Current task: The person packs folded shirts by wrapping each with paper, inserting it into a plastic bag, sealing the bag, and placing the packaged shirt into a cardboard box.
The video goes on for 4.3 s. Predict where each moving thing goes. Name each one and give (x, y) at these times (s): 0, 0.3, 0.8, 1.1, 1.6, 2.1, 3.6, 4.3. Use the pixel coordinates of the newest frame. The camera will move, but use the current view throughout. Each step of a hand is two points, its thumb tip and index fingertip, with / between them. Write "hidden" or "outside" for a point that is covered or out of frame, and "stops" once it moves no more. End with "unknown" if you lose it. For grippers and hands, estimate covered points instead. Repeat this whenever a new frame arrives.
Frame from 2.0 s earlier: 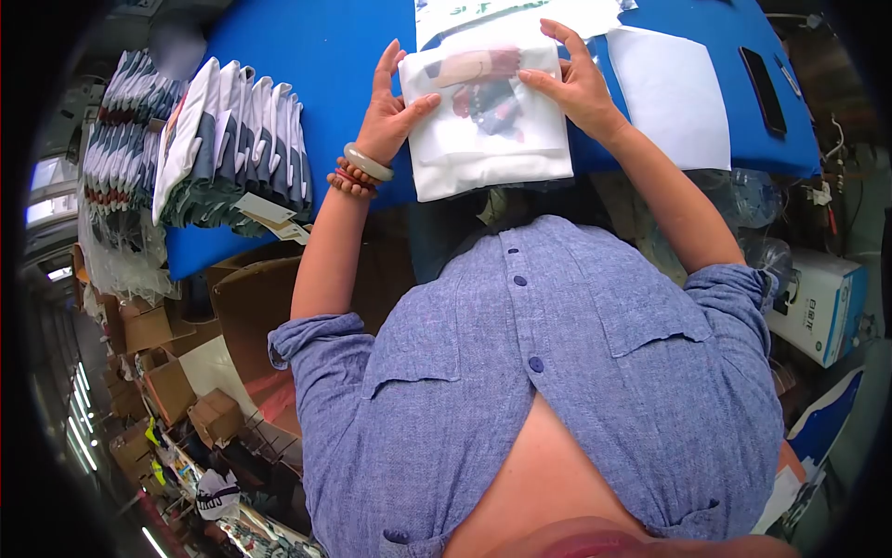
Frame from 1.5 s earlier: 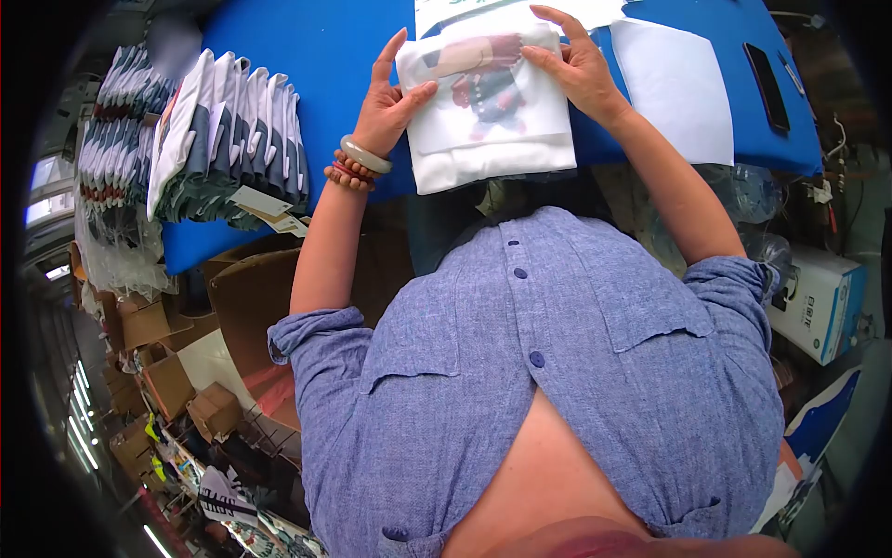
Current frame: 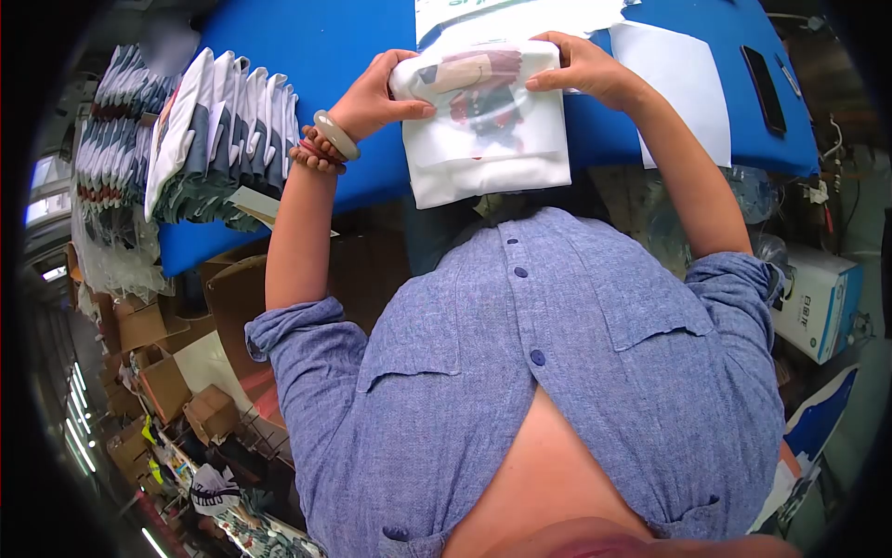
folded white and green printed shirt: (485, 126) (485, 127) (484, 136) (499, 148) (605, 118) (576, 125) (543, 102) (522, 95)
translucent white paper sheet: (482, 105) (482, 106) (481, 112) (492, 120) (607, 83) (576, 90) (547, 56) (518, 64)
clear plastic bag with green print: (502, 18) (502, 18) (502, 18) (502, 18) (521, 36) (516, 27) (521, 8) (502, 44)
left hand: (428, 110)/(420, 62) (430, 103)/(426, 60) (428, 107)/(432, 85) (440, 120)/(447, 102) (486, 73)/(487, 61) (502, 47)/(487, 47) (516, 50)/(518, 42) (447, 99)/(438, 100)
right hand: (528, 85)/(521, 54) (527, 81)/(521, 61) (527, 78)/(521, 65) (541, 122)/(533, 86) (653, 105)/(645, 90) (620, 110)/(616, 96) (568, 63)/(567, 58) (548, 148)/(514, 117)

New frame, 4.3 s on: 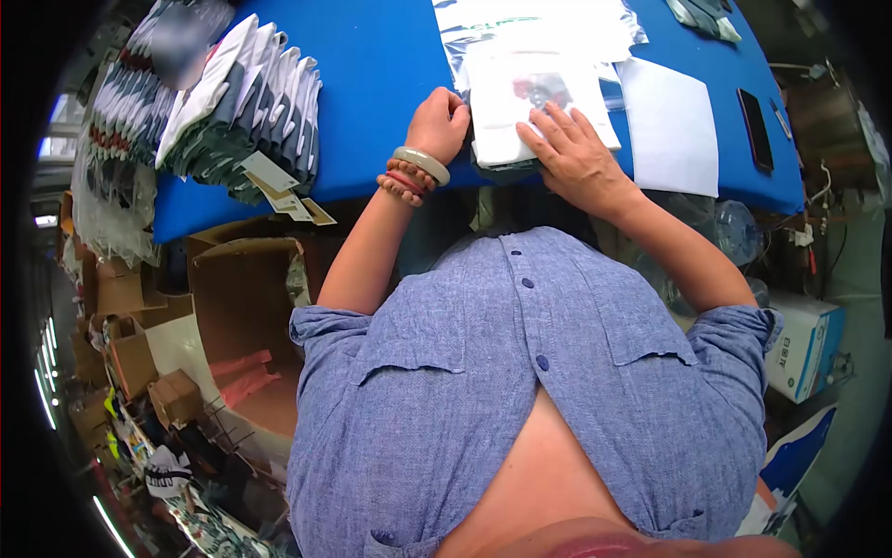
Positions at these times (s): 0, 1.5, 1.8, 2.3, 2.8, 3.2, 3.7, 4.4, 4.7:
folded white and green printed shirt: (532, 109) (463, 85) (446, 76) (423, 56) (448, 48) (450, 45) stops
translucent white paper sheet: (532, 81) (459, 64) (442, 57) (416, 45) hidden hidden hidden hidden hidden
clear plastic bag with green print: (523, 59) (450, 70) (446, 72) (432, 81) (458, 91) (453, 89) (456, 87) stops
left hand: (464, 105)/(455, 105) (436, 132)/(427, 114) (438, 140)/(427, 124) (430, 148)/(404, 129) (436, 88)/(456, 52) (421, 70)/(463, 37) (415, 58)/(464, 26) (421, 61)/(470, 28) (422, 68)/(467, 36)
right hand: (549, 160)/(523, 126) (507, 116)/(477, 94) (482, 112)/(449, 94) (457, 88)/(430, 72) (539, 118)/(513, 88) (492, 100)/(480, 81) (506, 93)/(493, 83) (484, 113)/(486, 96) (487, 107)/(505, 82)

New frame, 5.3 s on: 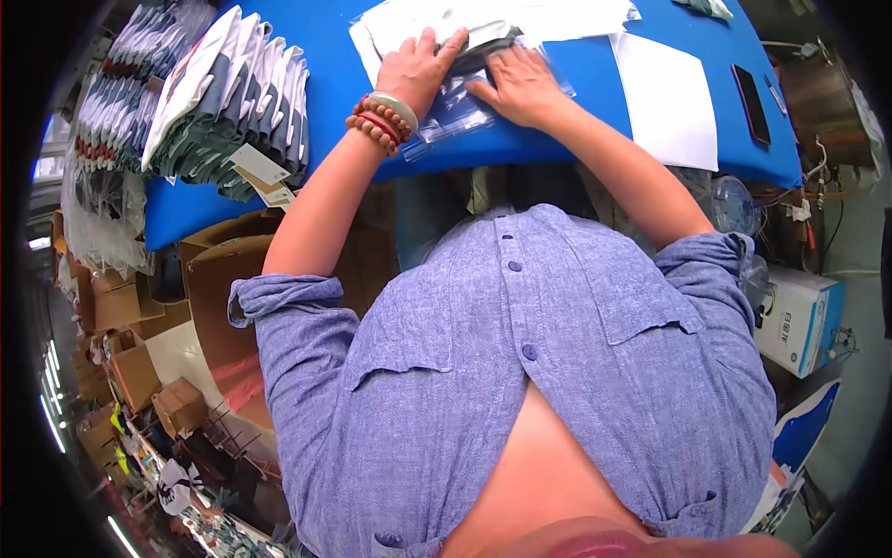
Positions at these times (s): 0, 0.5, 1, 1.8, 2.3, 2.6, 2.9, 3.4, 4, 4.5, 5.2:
folded white and green printed shirt: (446, 25) (437, 47) (437, 47) (437, 47) (437, 47) (437, 47) (440, 47) (437, 50) (411, 41) stops
clear plastic bag with green print: (457, 67) (454, 63) (453, 63) (455, 77) (454, 80) (449, 65) (451, 69) (447, 70) (427, 57) (415, 48) (413, 51)
thin adhesive backing strip: hidden hidden (403, 140) (586, 128) hidden hidden hidden hidden hidden hidden hidden
left hand: (425, 64)/(463, 28) (410, 120)/(411, 127) (394, 123)/(403, 135) (393, 130)/(403, 137) (375, 140)/(388, 102) (398, 147)/(406, 137) (393, 138)/(393, 133) (387, 120)/(379, 125) (417, 166)/(405, 124) (377, 104)/(375, 102) (389, 135)/(359, 104)
right hand: (469, 88)/(490, 55) (455, 121)/(450, 112) (413, 149)/(416, 141) (660, 169)/(671, 171) (659, 161)/(659, 152) (550, 88)/(537, 85) (559, 95)/(559, 93) (537, 68)/(557, 79) (522, 132)/(506, 86) (429, 103)/(411, 62) (445, 71)/(412, 57)

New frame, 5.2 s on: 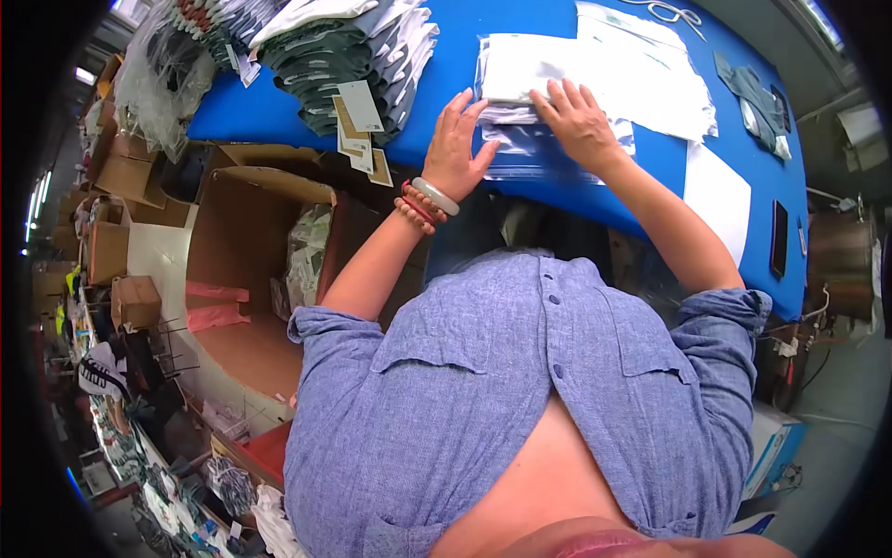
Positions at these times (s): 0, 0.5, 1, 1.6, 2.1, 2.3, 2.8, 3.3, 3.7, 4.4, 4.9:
folded white and green printed shirt: (541, 78) (581, 32) (327, 243) (315, 239) (315, 239) (315, 239) (315, 239) (315, 239) (315, 239) (315, 239) hidden
clear plastic bag with green print: (541, 84) (587, 36) (327, 243) (315, 239) (315, 239) (315, 239) (315, 239) (315, 239) (315, 239) (315, 239) hidden
folded white and green printed shirt: (318, 11) (318, 11) (318, 11) (318, 11) (318, 11) (318, 11) (318, 11) (318, 11) (342, 11) (365, 15) (592, 135)
clear plastic bag with green print: hidden (548, 113) (548, 113) (548, 113) (548, 113) (565, 112) (638, 94) (645, 88) stops
left hand: (495, 142)/(486, 103) (491, 143)/(477, 103) (300, 284)/(305, 262) (276, 223)/(267, 219) (498, 190)/(501, 144) (540, 189)/(549, 138) (610, 148)/(617, 115) outside (371, 39)/(329, 4) (271, 58)/(249, 36) (553, 141)/(529, 97)
right hand: (559, 113)/(540, 88) (667, 13)/(639, 11) (510, 168)/(483, 183) (682, 522)/(716, 535) (763, 429)/(792, 415) (787, 505)/(808, 520) (791, 456)/(809, 463) (778, 421)/(823, 428) outside outside (649, 144)/(659, 124)

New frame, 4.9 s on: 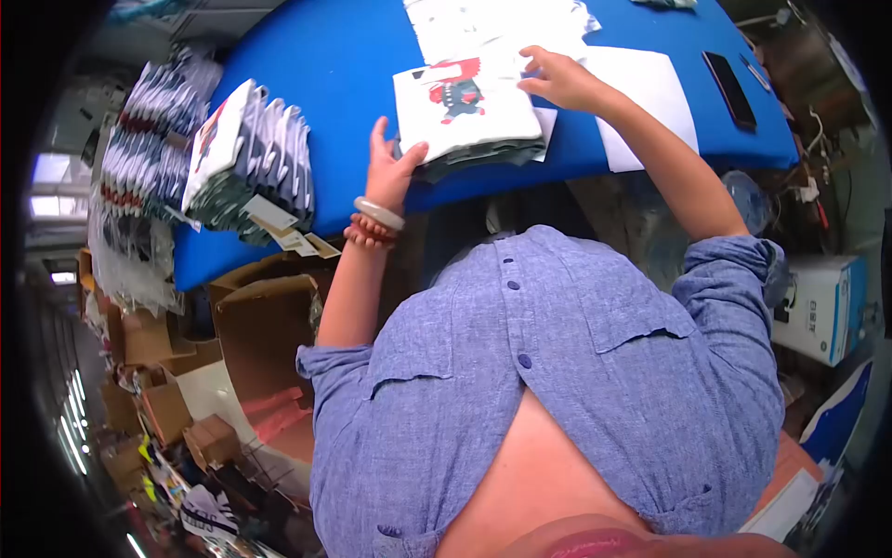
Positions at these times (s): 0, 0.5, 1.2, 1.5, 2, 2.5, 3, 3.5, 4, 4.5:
translucent white paper sheet: (645, 100) (645, 100) (633, 107) (633, 107) (640, 89) (537, 75) (464, 76) (467, 87) (468, 86) (466, 93)
left hand: (424, 145)/(390, 119) (483, 165)/(479, 113) (482, 167)/(479, 115) (483, 167)/(477, 116) (459, 134)/(438, 83) unknown
right hand: (520, 84)/(523, 58) (646, 170)/(639, 142) (652, 163)/(651, 144) (649, 166)/(650, 145) (675, 100)/(676, 92) unknown

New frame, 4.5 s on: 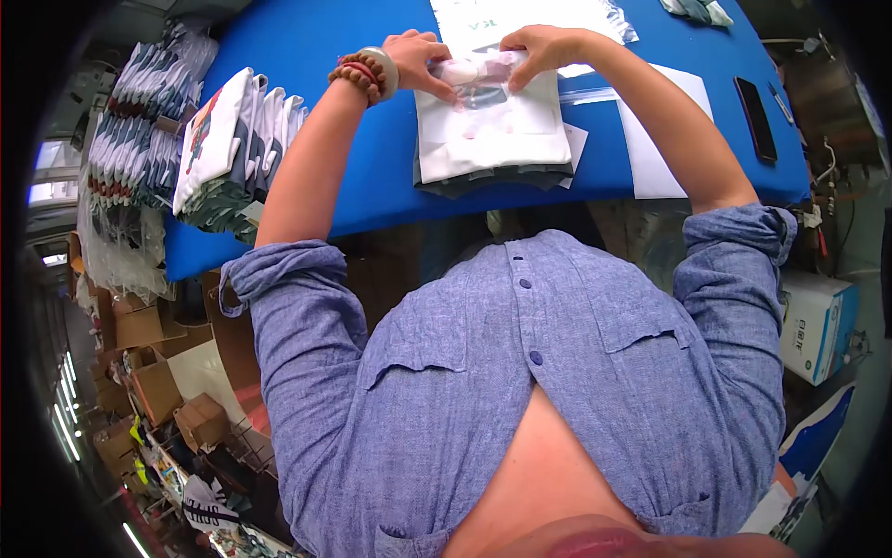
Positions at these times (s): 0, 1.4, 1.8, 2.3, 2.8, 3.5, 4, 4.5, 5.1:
folded white and green printed shirt: (491, 120) (566, 159) (566, 158) (568, 155) (571, 137) (548, 101) (539, 102) (522, 105) (526, 101)
translucent white paper sheet: (489, 95) (571, 126) (568, 126) (568, 124) (575, 95) (557, 65) (551, 67) (536, 74) (535, 65)
clear plastic bag with green print: (516, 28) (531, 32) (530, 31) (531, 30) (530, 30) (539, 18) (525, 12) (535, 14) (511, 15)
left hand: (446, 99)/(443, 62) (503, 71)/(506, 62) (506, 69)/(514, 54) (500, 73)/(511, 65) (493, 59)/(493, 58) (497, 48)/(493, 47) (514, 37)/(512, 32) (533, 54)/(537, 48) (531, 34)/(531, 30)
right hand: (514, 91)/(506, 61) (603, 143)/(602, 130) (602, 140)/(602, 124) (604, 138)/(603, 125) (611, 115)/(605, 109) (587, 79)/(587, 76) (562, 67)/(565, 64) (542, 63)/(546, 61) (539, 61)/(534, 60)

